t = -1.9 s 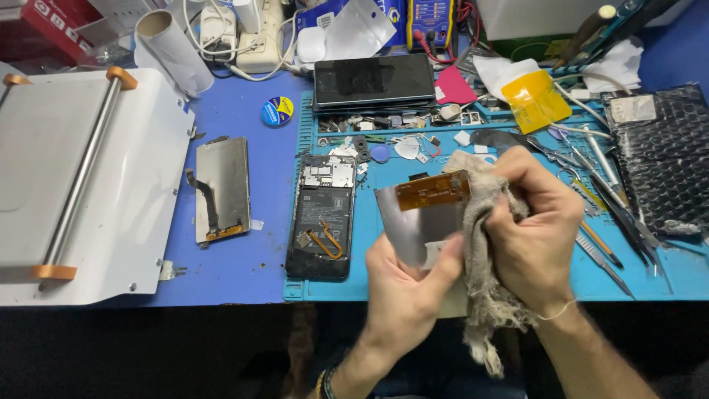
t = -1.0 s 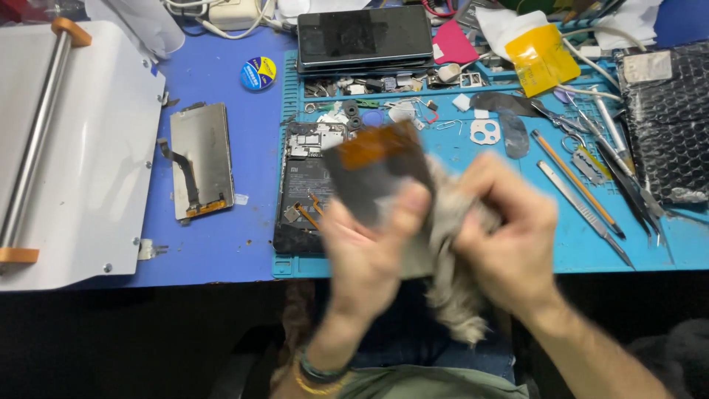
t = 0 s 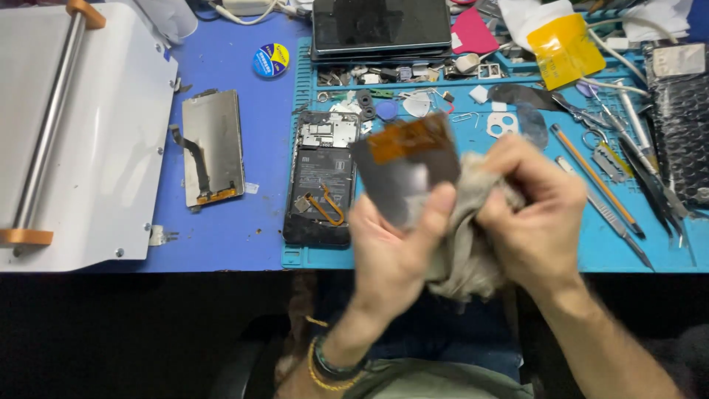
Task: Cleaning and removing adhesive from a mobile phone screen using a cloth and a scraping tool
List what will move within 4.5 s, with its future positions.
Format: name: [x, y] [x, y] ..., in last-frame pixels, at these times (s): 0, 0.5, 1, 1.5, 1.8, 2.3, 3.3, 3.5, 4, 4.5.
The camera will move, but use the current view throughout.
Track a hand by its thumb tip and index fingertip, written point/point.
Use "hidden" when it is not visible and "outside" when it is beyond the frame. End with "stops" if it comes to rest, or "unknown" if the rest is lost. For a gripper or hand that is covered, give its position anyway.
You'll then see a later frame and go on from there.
phone screen with orange flex and white label: [410, 186] [365, 169] [372, 159] [410, 167] [455, 211] [433, 202] [405, 201] [346, 183] [383, 174] [386, 164]
dirty beige cloth: [470, 231] [439, 257] [464, 248] [474, 249] [512, 226] [493, 254] [541, 178] [553, 201] [504, 268] [470, 254]
left hand: [436, 187]/[428, 184] [407, 169]/[390, 149] [379, 138]/[375, 117] [436, 160]/[428, 154] [489, 220]/[484, 199] [457, 199]/[456, 194] [433, 199]/[417, 203] [348, 169]/[327, 150] [378, 160]/[366, 178] [393, 156]/[384, 145]
right hand: [473, 193]/[474, 199] [458, 210]/[454, 220] [494, 232]/[491, 241] [488, 224]/[482, 229] [520, 159]/[521, 166] [494, 208]/[491, 213] [605, 167]/[605, 153] [644, 213]/[622, 198] [556, 248]/[531, 244] [474, 253]/[473, 213]

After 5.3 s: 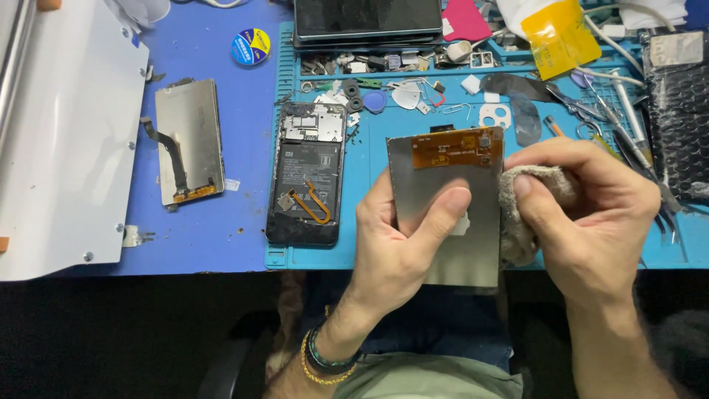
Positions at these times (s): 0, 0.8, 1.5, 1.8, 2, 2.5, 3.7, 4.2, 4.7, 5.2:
phone screen with orange flex and white label: [449, 208] [457, 216] [462, 227] [441, 212] [412, 190] [395, 164] [397, 235] [387, 223] [376, 201] [492, 169]
dirty beige cloth: [526, 208] [519, 219] [532, 201] [506, 222] [491, 243] [505, 263] [491, 264] [492, 260] [491, 262] [573, 239]
left hand: [461, 197]/[457, 180] [472, 199]/[468, 179] [475, 200]/[461, 172] [451, 176]/[434, 138] [430, 161]/[413, 140] [369, 135]/[356, 109] [399, 252]/[398, 167] [384, 236]/[388, 161] [361, 186]/[359, 143] [419, 313]/[397, 230]
right hand: [517, 173]/[516, 167] [517, 197]/[512, 198] [520, 180]/[527, 199] [496, 192]/[509, 214] [484, 215]/[498, 232] [527, 228]/[513, 223] [488, 215]/[503, 241] [486, 211]/[505, 234] [503, 207]/[499, 225] [597, 178]/[580, 201]

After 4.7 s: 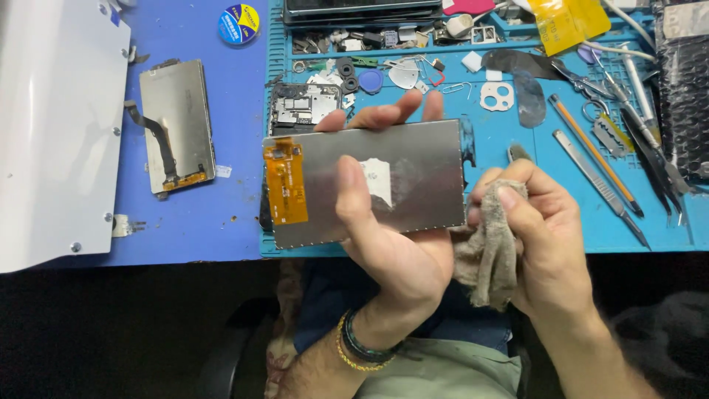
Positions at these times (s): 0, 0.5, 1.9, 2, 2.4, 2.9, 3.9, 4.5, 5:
phone screen with orange flex and white label: [366, 183] [489, 148] [458, 215] [456, 215] [451, 210] [451, 215] [441, 209] [440, 210] [456, 225]
dirty beige cloth: [487, 246] [574, 220] [532, 200] [526, 200] [509, 200] [518, 219] [512, 229] [501, 198] [510, 197]
left hand: [349, 166]/[347, 121] [414, 299]/[391, 214] [478, 160]/[452, 197] [473, 157]/[464, 178] [469, 157]/[469, 168] [472, 163]/[471, 167] [454, 155]/[429, 176] [450, 150]/[429, 169] [464, 163]/[445, 175]
right hand: [501, 188]/[497, 208] [601, 156]/[581, 180] [518, 164]/[516, 162] [509, 163]/[514, 153] [511, 158]/[511, 163] [510, 179]/[507, 178] [499, 188]/[501, 197] [492, 151]/[497, 164] [501, 148]/[507, 161]

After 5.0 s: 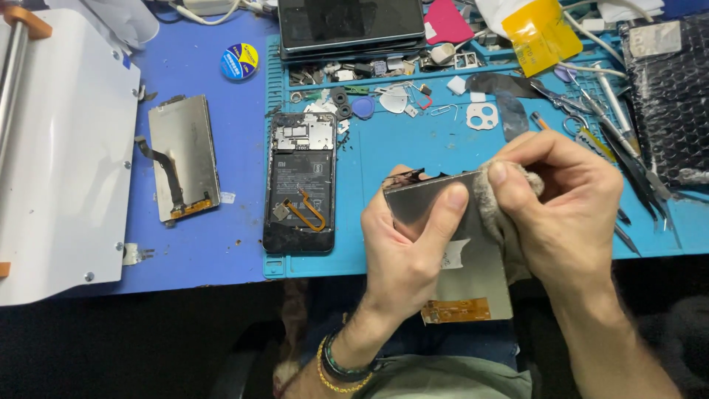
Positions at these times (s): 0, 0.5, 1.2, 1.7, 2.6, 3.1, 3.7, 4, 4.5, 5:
phone screen with orange flex and white label: [450, 246] [446, 239] [410, 226] [435, 238] [442, 244] [447, 258] [443, 244] [448, 239] [454, 254] [446, 246]
dirty beige cloth: [501, 216] [499, 225] [473, 248] [493, 215] [494, 218] [499, 229] [490, 226] [495, 220] [508, 212] [498, 216]
left hand: [453, 188]/[437, 199] [447, 183]/[429, 193] [414, 168]/[391, 193] [441, 177]/[436, 170] [458, 187]/[438, 194] [464, 197]/[452, 197] [454, 185]/[440, 193] [451, 178]/[441, 179] [471, 201]/[459, 198] [462, 190]/[448, 189]
right hand: [488, 171]/[495, 183] [487, 190]/[494, 204] [463, 209]/[474, 223] [484, 156]/[489, 163] [486, 189]/[480, 183] [493, 194]/[488, 205] [484, 193]/[486, 202] [483, 187]/[482, 198] [521, 161]/[514, 175] [496, 179]/[493, 184]

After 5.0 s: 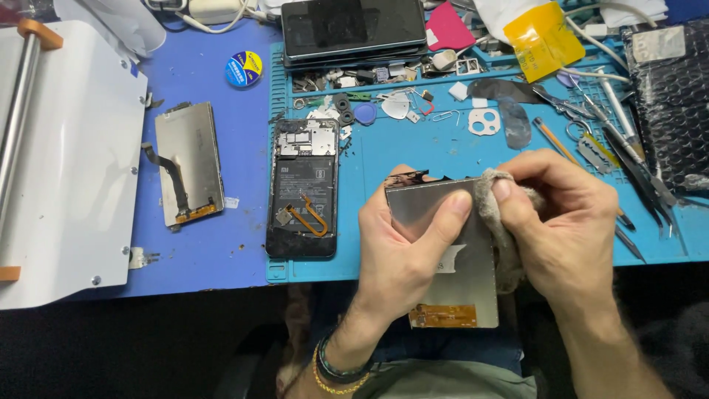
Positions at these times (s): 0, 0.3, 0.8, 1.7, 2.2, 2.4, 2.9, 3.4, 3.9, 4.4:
phone screen with orange flex and white label: [445, 253] [454, 258] [452, 262] [450, 252] [450, 253] [453, 255] [437, 249] [441, 256] [426, 218] [422, 218]
dirty beige cloth: [498, 222] [503, 219] [499, 213] [498, 215] [500, 208] [500, 208] [543, 201] [519, 226] [676, 144] [605, 134]
left hand: [461, 197]/[447, 196] [464, 199]/[447, 201] [472, 206]/[456, 204] [462, 194]/[443, 194] [467, 195]/[452, 198] [469, 198]/[453, 199] [447, 184]/[445, 183] [437, 183]/[437, 180] [427, 171]/[395, 159] [422, 173]/[386, 193]
right hand: [496, 185]/[493, 190] [498, 184]/[499, 195] [502, 172]/[500, 183] [495, 183]/[496, 191] [501, 177]/[501, 186] [500, 175]/[499, 185] [611, 153]/[599, 157] [557, 184]/[553, 173] [644, 164]/[653, 137] [580, 190]/[592, 178]

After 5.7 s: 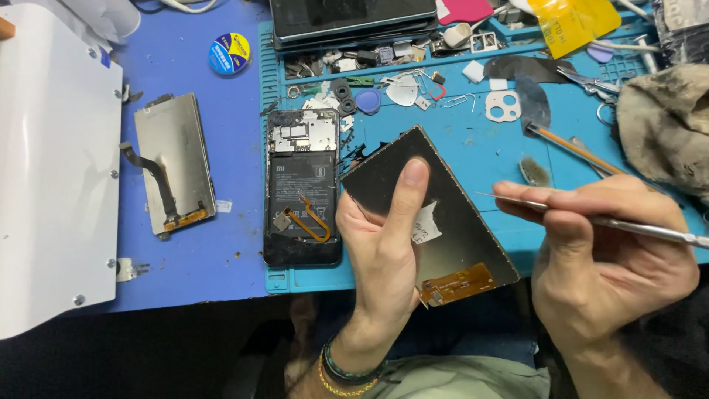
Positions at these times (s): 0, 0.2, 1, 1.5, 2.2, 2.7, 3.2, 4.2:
silver scalpel scraping tool: [609, 223] [591, 222] [583, 243] [589, 246] [579, 257] [593, 276] [589, 281] [579, 294]
left hand: [419, 166]/[376, 218] [421, 165]/[392, 216] [423, 176]/[403, 224] [423, 181]/[420, 208] [420, 175]/[406, 196] [425, 175]/[412, 223] [440, 183]/[433, 197] [444, 186]/[433, 197]
right hand: [556, 201]/[562, 198] [550, 202]/[581, 203] [549, 211]/[542, 235] [559, 212]/[584, 248] [524, 225]/[513, 220] [548, 227]/[540, 219] [552, 282]/[530, 235] [527, 233]/[530, 255]

